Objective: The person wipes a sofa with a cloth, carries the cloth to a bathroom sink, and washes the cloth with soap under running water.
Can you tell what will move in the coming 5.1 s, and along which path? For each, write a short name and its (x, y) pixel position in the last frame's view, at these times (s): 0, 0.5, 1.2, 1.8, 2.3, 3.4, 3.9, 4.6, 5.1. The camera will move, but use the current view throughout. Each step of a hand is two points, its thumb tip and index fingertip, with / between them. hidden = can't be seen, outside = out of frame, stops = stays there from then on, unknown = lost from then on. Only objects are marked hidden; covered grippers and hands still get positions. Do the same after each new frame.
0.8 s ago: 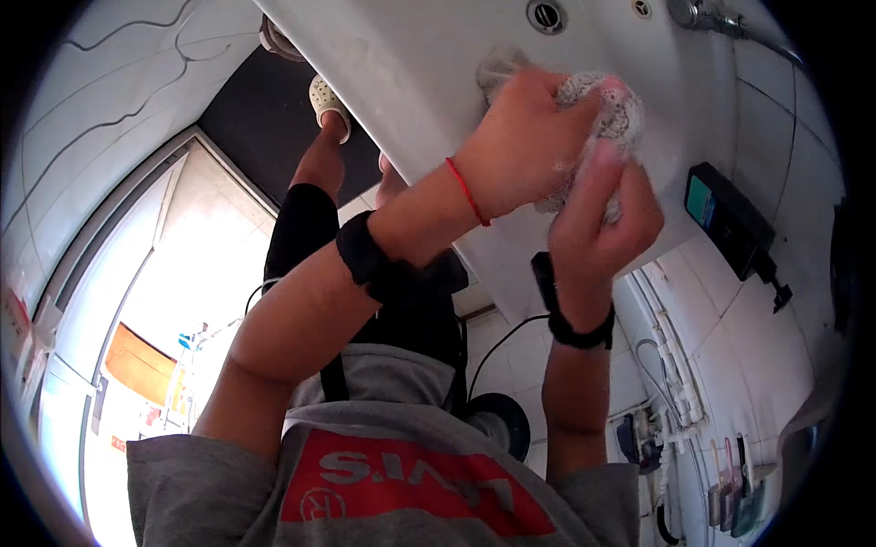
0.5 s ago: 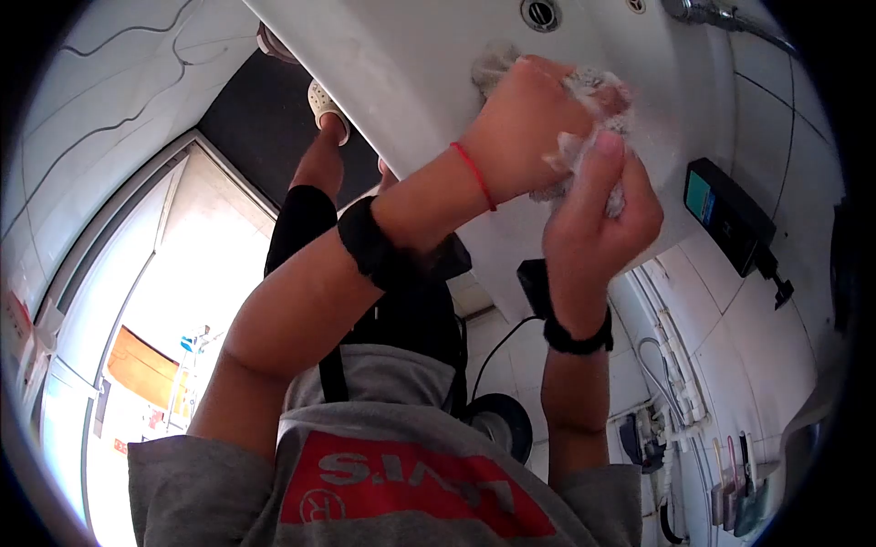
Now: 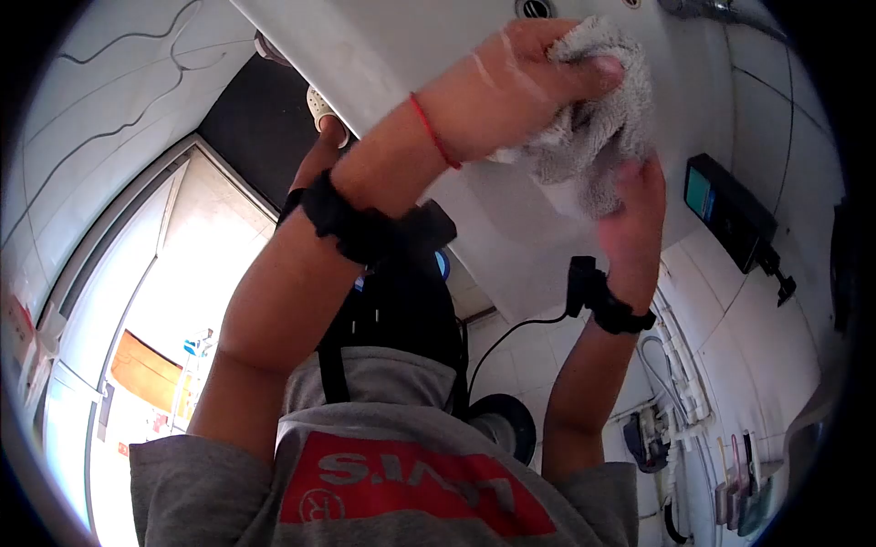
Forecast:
light grey cloth: (591, 116) (607, 114) (593, 115) (608, 125) (617, 121) (610, 168) (633, 181) (600, 166) (564, 173)
left hand: (627, 69)/(613, 90) (629, 120)/(606, 104) (586, 96)/(578, 69) (621, 150)/(607, 132) (634, 136)/(630, 113) (633, 167)/(628, 138) (581, 155)/(579, 118) (618, 141)/(608, 151) (581, 159)/(598, 129)
right hand: (631, 146)/(601, 128) (642, 123)/(600, 134) (652, 138)/(635, 115) (648, 124)/(625, 146) (639, 118)/(641, 119) (643, 139)/(634, 128) (680, 187)/(680, 161) (621, 148)/(617, 148) (568, 175)/(570, 166)

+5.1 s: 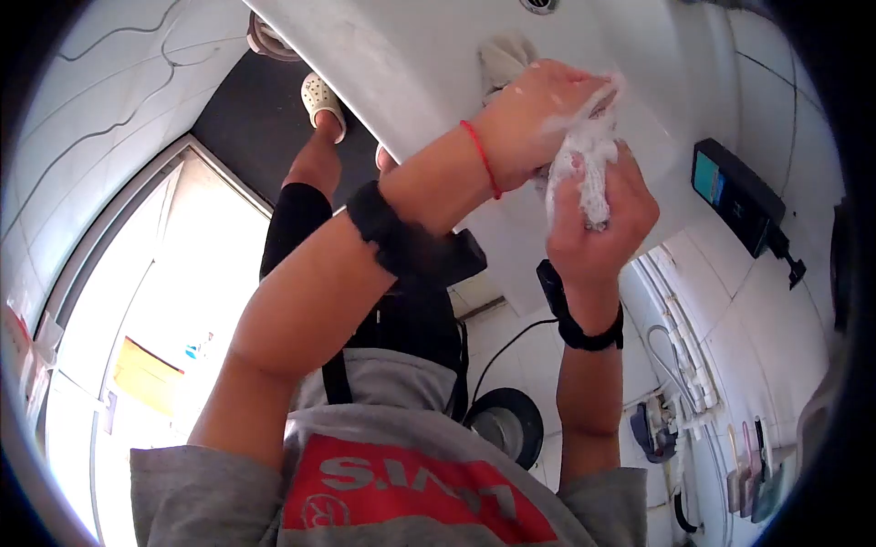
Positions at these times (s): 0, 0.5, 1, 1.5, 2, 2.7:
light grey cloth: (583, 153) (604, 148) (627, 157) (618, 155) (609, 157) (607, 173)
left hand: (598, 139)/(613, 109) (603, 146)/(631, 109) (577, 155)/(585, 107) (619, 99)/(599, 110) (605, 165)/(608, 120) (618, 189)/(634, 146)
right hand: (590, 153)/(591, 146) (615, 145)/(636, 130) (660, 168)/(671, 143) (584, 144)/(611, 123) (627, 128)/(632, 120) (590, 167)/(625, 142)

